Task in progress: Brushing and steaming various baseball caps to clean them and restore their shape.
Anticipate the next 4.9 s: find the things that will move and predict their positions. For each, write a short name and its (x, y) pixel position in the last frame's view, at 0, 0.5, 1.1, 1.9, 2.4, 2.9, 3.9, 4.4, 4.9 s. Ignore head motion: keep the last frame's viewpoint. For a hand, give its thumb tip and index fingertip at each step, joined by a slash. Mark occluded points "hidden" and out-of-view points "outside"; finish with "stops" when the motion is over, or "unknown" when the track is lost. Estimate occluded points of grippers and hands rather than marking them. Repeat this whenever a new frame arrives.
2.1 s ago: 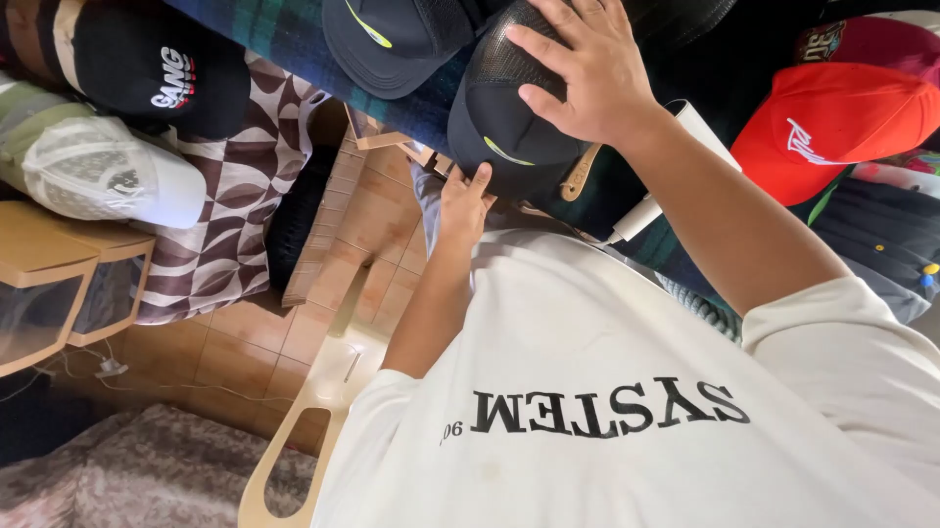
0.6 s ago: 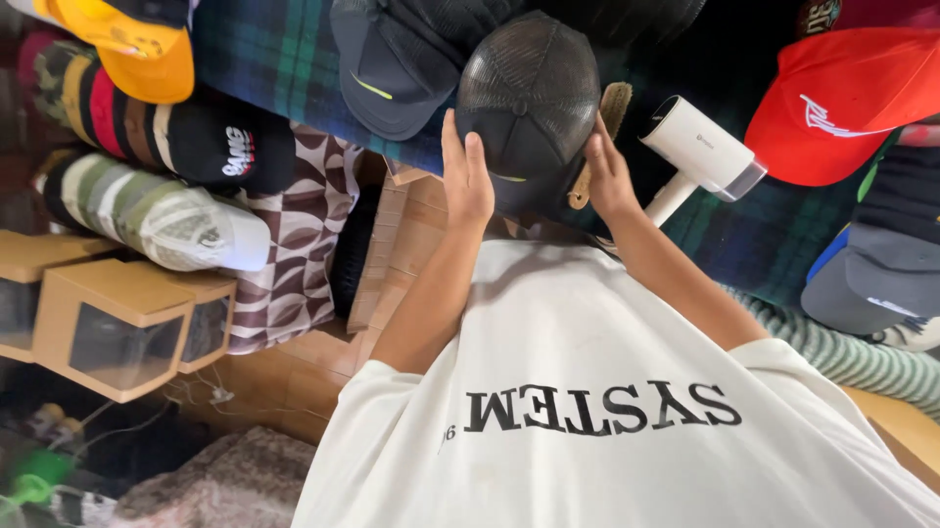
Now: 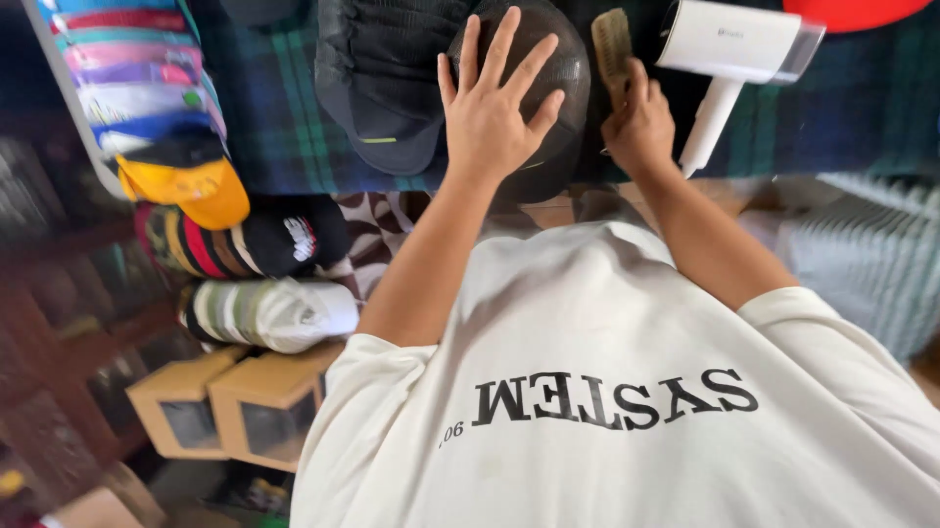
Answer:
black mesh cap with yellow logo: (532, 100) (527, 121) (519, 124) (515, 113) (509, 110) (501, 111) (513, 112) (507, 101) (507, 80)
wooden brush: (615, 70) (583, 216) (587, 184) (595, 129) (518, 156) (502, 139) (587, 120) (539, 227) outside
left hand: (561, 93)/(554, 41) (540, 77)/(532, 22) (534, 78)/(522, 27) (530, 74)/(528, 15) (470, 41)/outside (459, 30)/outside (489, 46)/(505, 5) (485, 40)/outside (453, 40)/outside
right hand: (617, 119)/(632, 59) (575, 240)/(599, 214) (615, 119)/(622, 123) (586, 143)/(623, 121) (519, 197)/(522, 157) (510, 181)/(504, 142) (582, 136)/(617, 111) (529, 267)/(550, 239) (559, 25)/outside

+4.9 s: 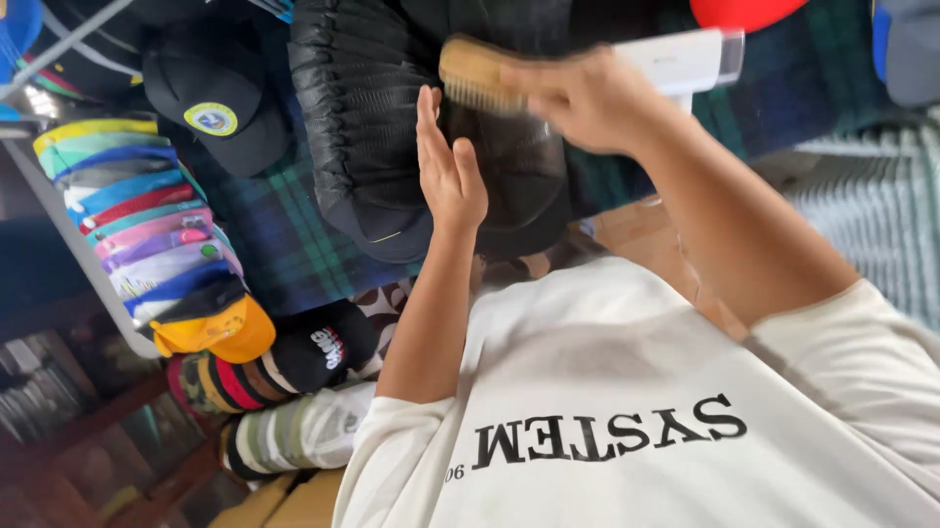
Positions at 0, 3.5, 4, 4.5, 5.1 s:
black mesh cap with yellow logo: (511, 158) hidden (527, 189) (524, 185) (519, 180)
wooden brush: (496, 79) (540, 255) (533, 254) (594, 181) (602, 183)
right hand: (537, 102)/(507, 73) (559, 280)/(552, 257) (526, 282)/(544, 248) (582, 206)/(608, 174) (608, 215)/(629, 174)

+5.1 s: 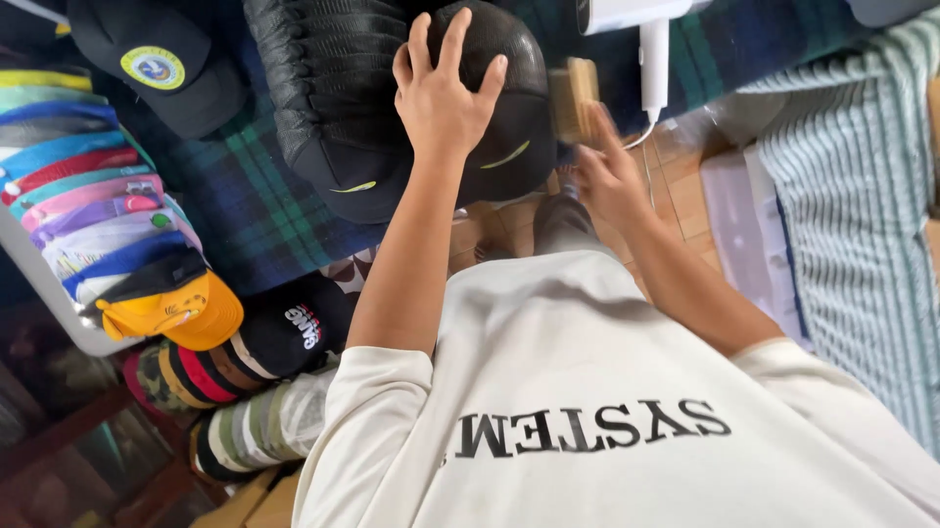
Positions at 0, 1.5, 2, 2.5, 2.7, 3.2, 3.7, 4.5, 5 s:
black mesh cap with yellow logo: (496, 103) (449, 102) (433, 99) (449, 107) (452, 106) (451, 97) (461, 101) (491, 85) (469, 94)
wooden brush: (582, 111) (416, 155) (455, 114) (395, 31) (384, 37) (379, 112) outside outside (470, 80)
left hand: (498, 61)/(463, 14) (441, 169)/(383, 138) (432, 159)/(416, 108) (375, 68)/(374, 24) (374, 69)/(374, 26) (372, 145)/(363, 111) (373, 22)/outside (435, 7)/outside (475, 132)/(452, 96)
right hand: (590, 144)/(608, 100) (473, 82)/(443, 60) (476, 48)/(451, 23) (491, 48)/(467, 32) (491, 50)/(468, 35) (493, 49)/(469, 39) (498, 44)/(481, 21) (489, 77)/(512, 6) (497, 25)/outside

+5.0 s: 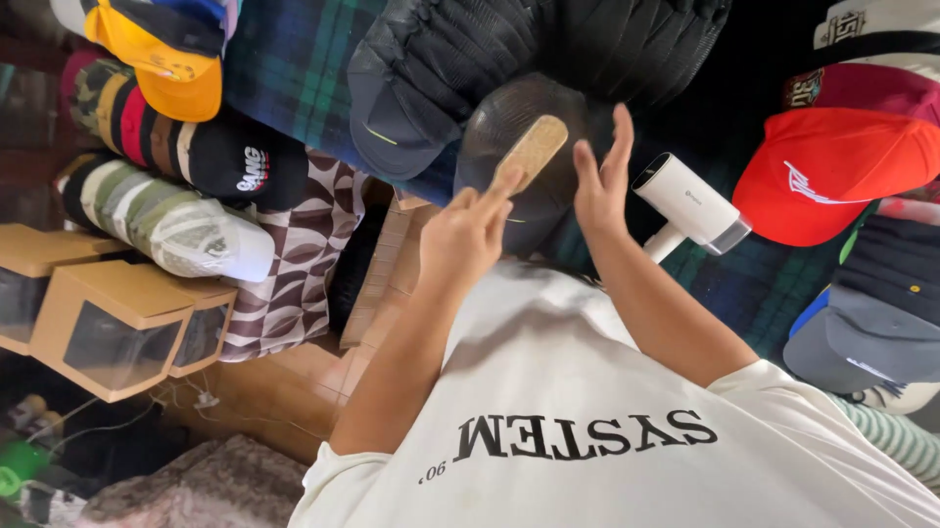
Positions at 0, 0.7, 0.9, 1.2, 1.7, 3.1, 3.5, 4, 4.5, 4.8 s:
black mesh cap with yellow logo: (520, 161) (480, 149) (472, 143) (455, 147) (462, 143) (497, 183) (504, 180) (503, 179) (496, 176) (506, 179)
wooden brush: (523, 161) (442, 166) (438, 162) (513, 53) (427, 180) (493, 199) (510, 203) (453, 179) (513, 254) (448, 193)
left hand: (493, 194)/(500, 159) (429, 204)/(429, 174) (426, 197)/(428, 167) (491, 74)/(512, 63) (413, 209)/(420, 177) (507, 235)/(478, 218) (527, 240)/(498, 228) (471, 211)/(450, 186) (521, 282)/(500, 258) (467, 221)/(445, 198)
right hand: (579, 143)/(617, 107) (500, 115)/(514, 81) (494, 113)/(508, 80) (475, 110)/(499, 78) (476, 113)/(500, 82) (537, 128)/(507, 116) (547, 118)/(542, 114) (530, 127)/(505, 120) stops

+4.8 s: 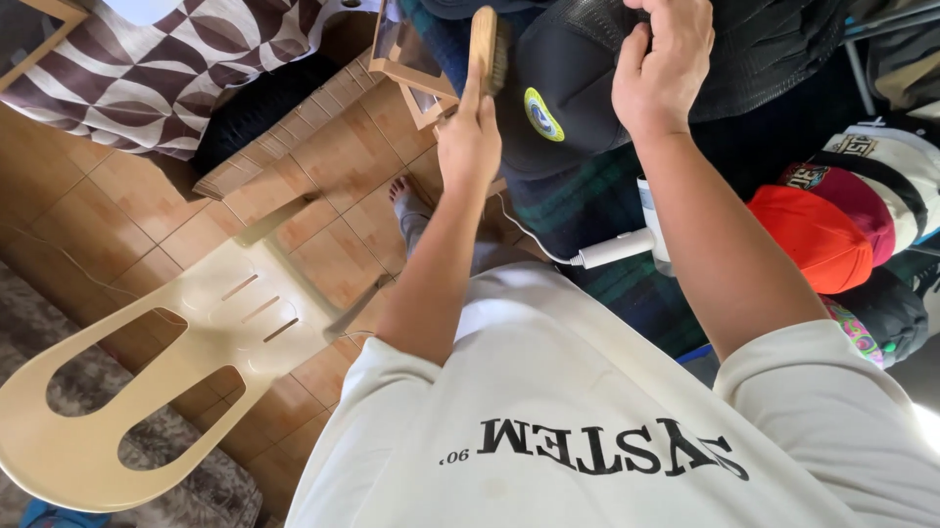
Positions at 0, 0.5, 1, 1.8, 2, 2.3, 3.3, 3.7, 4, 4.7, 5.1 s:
black mesh cap with yellow logo: (576, 79) (560, 81) (570, 82) (559, 75) (564, 76) (578, 71) (564, 101) (573, 93) (583, 77) (583, 77) (589, 86)
wooden brush: (483, 62) (529, 179) (507, 131) (529, 179) (495, 152) (536, 12) outside (906, 86) (818, 148) (621, 175) (655, 153)
left hand: (486, 107)/(473, 67) (506, 198)/(498, 202) (501, 167)/(493, 132) (500, 213)/(527, 201) (476, 198)/(494, 170) (497, 103)/(516, 48) (691, 15)/(705, 45) (730, 77)/(731, 104) (630, 168)/(645, 154) (492, 43)/(503, 19) (547, 23)/outside
right hand: (643, 34)/(631, 5) (646, 26)/(650, 29) (644, 34)/(637, 6) (643, 28)/outside (647, 20)/outside (676, 48)/(674, 17) (595, 126)/(624, 151) (581, 139)/(611, 154) (642, 182)/(668, 168) (585, 180)/(616, 191) (601, 164)/(629, 160)

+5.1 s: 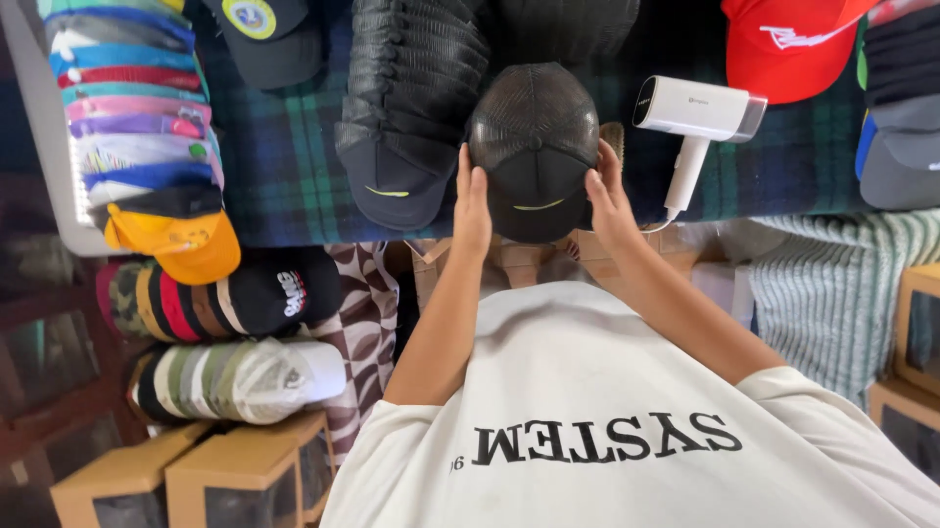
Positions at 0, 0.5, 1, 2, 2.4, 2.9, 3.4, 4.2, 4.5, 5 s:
black mesh cap with yellow logo: (533, 150) (527, 141) (517, 149) (542, 149) (534, 164) (534, 162) (540, 161) (541, 157) (540, 160) (544, 168)
white handheld steamer: (698, 119) (698, 119) (698, 119) (732, 32) (659, 92) (660, 165) (678, 127) (668, 89) (661, 68) (560, 55)
left hand: (477, 173)/(461, 149) (511, 139)/(486, 86) (493, 146)/(470, 100) (537, 118)/(534, 86) (534, 131)/(529, 97) (537, 131)/(531, 96) (538, 128)/(532, 94) (536, 127)/(519, 89) (540, 130)/(519, 90) (549, 134)/(505, 85)
right hand: (598, 171)/(609, 141) (552, 147)/(580, 106) (539, 156)/(553, 115) (691, 120)/(703, 93) (654, 170)/(684, 117) (637, 222)/(678, 182) (675, 184)/(701, 140) (700, 153)/(713, 86) (686, 141)/(704, 68) (611, 112)/(608, 33)

